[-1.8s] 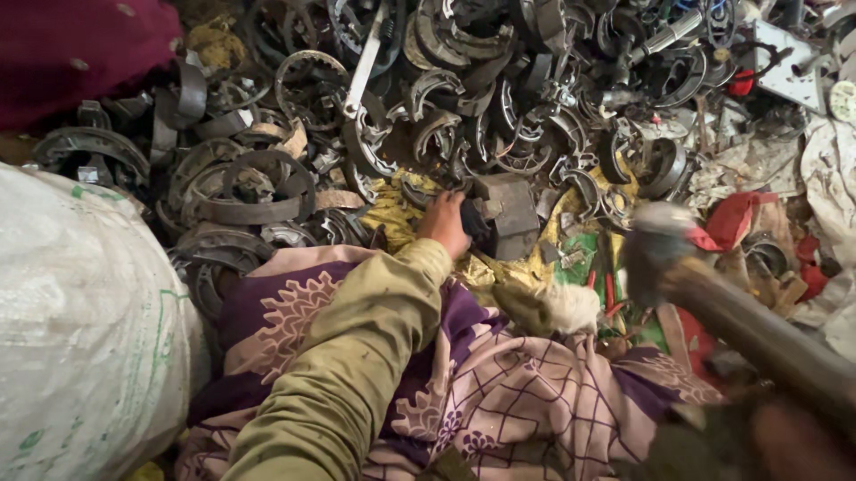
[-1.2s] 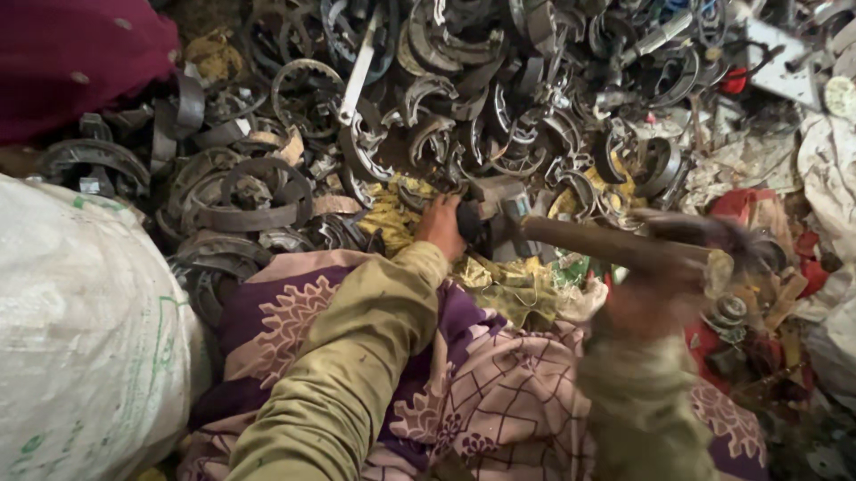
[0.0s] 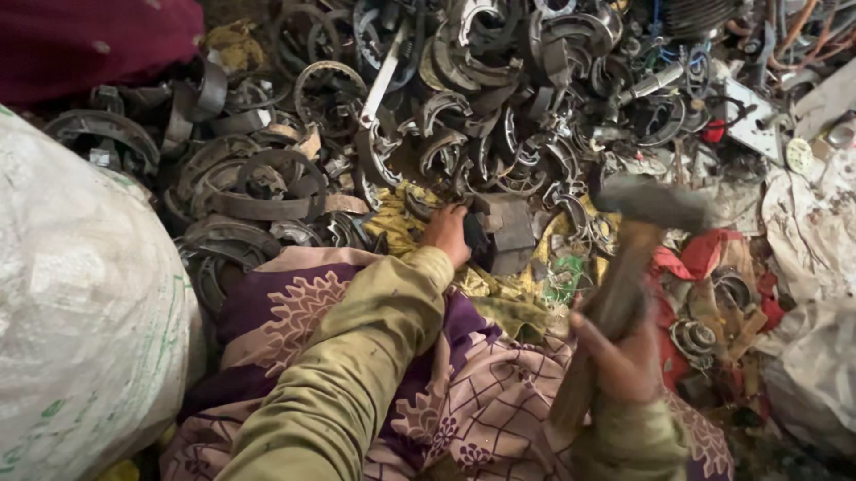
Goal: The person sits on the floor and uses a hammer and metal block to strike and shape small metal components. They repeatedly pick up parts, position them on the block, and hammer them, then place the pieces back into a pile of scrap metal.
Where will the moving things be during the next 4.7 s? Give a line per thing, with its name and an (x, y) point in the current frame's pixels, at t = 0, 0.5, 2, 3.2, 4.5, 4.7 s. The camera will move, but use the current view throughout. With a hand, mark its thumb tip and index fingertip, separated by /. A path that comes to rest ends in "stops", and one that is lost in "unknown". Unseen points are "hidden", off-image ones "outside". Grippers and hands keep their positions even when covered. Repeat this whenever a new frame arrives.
wooden-handled hammer: (619, 287) (494, 266) (531, 266) (847, 286) (809, 176) outside
right hand: (581, 320)/(608, 287) (488, 305)/(506, 291) (523, 296)/(541, 312) (653, 287)/(642, 283) (737, 247)/(703, 244) (631, 242)/(614, 238)

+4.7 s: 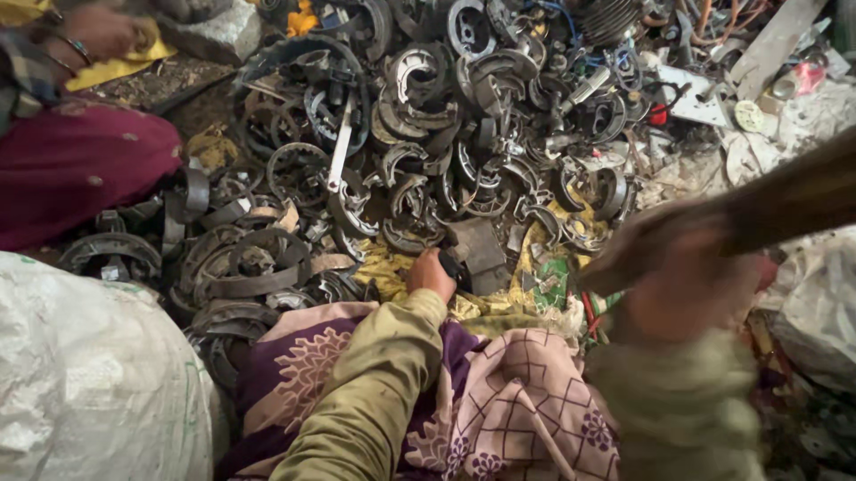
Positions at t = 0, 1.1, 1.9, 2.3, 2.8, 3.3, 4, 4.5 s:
wooden-handled hammer: (769, 207) (532, 216) (579, 203) (499, 268) (799, 213) (603, 176) (554, 205) (507, 261)
right hand: (573, 242)/(563, 241) (534, 247)/(537, 268) (568, 245)/(567, 268) (490, 298)/(518, 305) (529, 266)/(543, 271) (580, 237)/(581, 231) (555, 247)/(551, 273) (496, 288)/(520, 308)

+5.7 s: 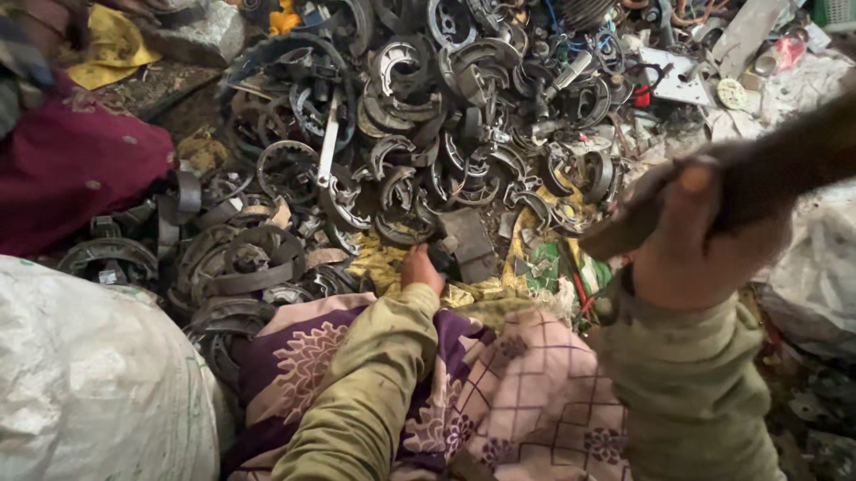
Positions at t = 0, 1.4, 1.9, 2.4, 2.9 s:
wooden-handled hammer: (762, 167) (697, 143) (490, 245) (534, 234) (541, 232)
small black metal component: (440, 258) (437, 255) (435, 250) (440, 249) (427, 287)
left hand: (441, 270)/(427, 245) (439, 262)/(426, 243) (435, 251)/(425, 237) (438, 259)/(425, 235) (445, 274)/(446, 272)
right hand: (668, 196)/(652, 200) (653, 197)/(630, 216) (488, 271)/(507, 286) (525, 250)/(530, 238) (538, 253)/(538, 272)

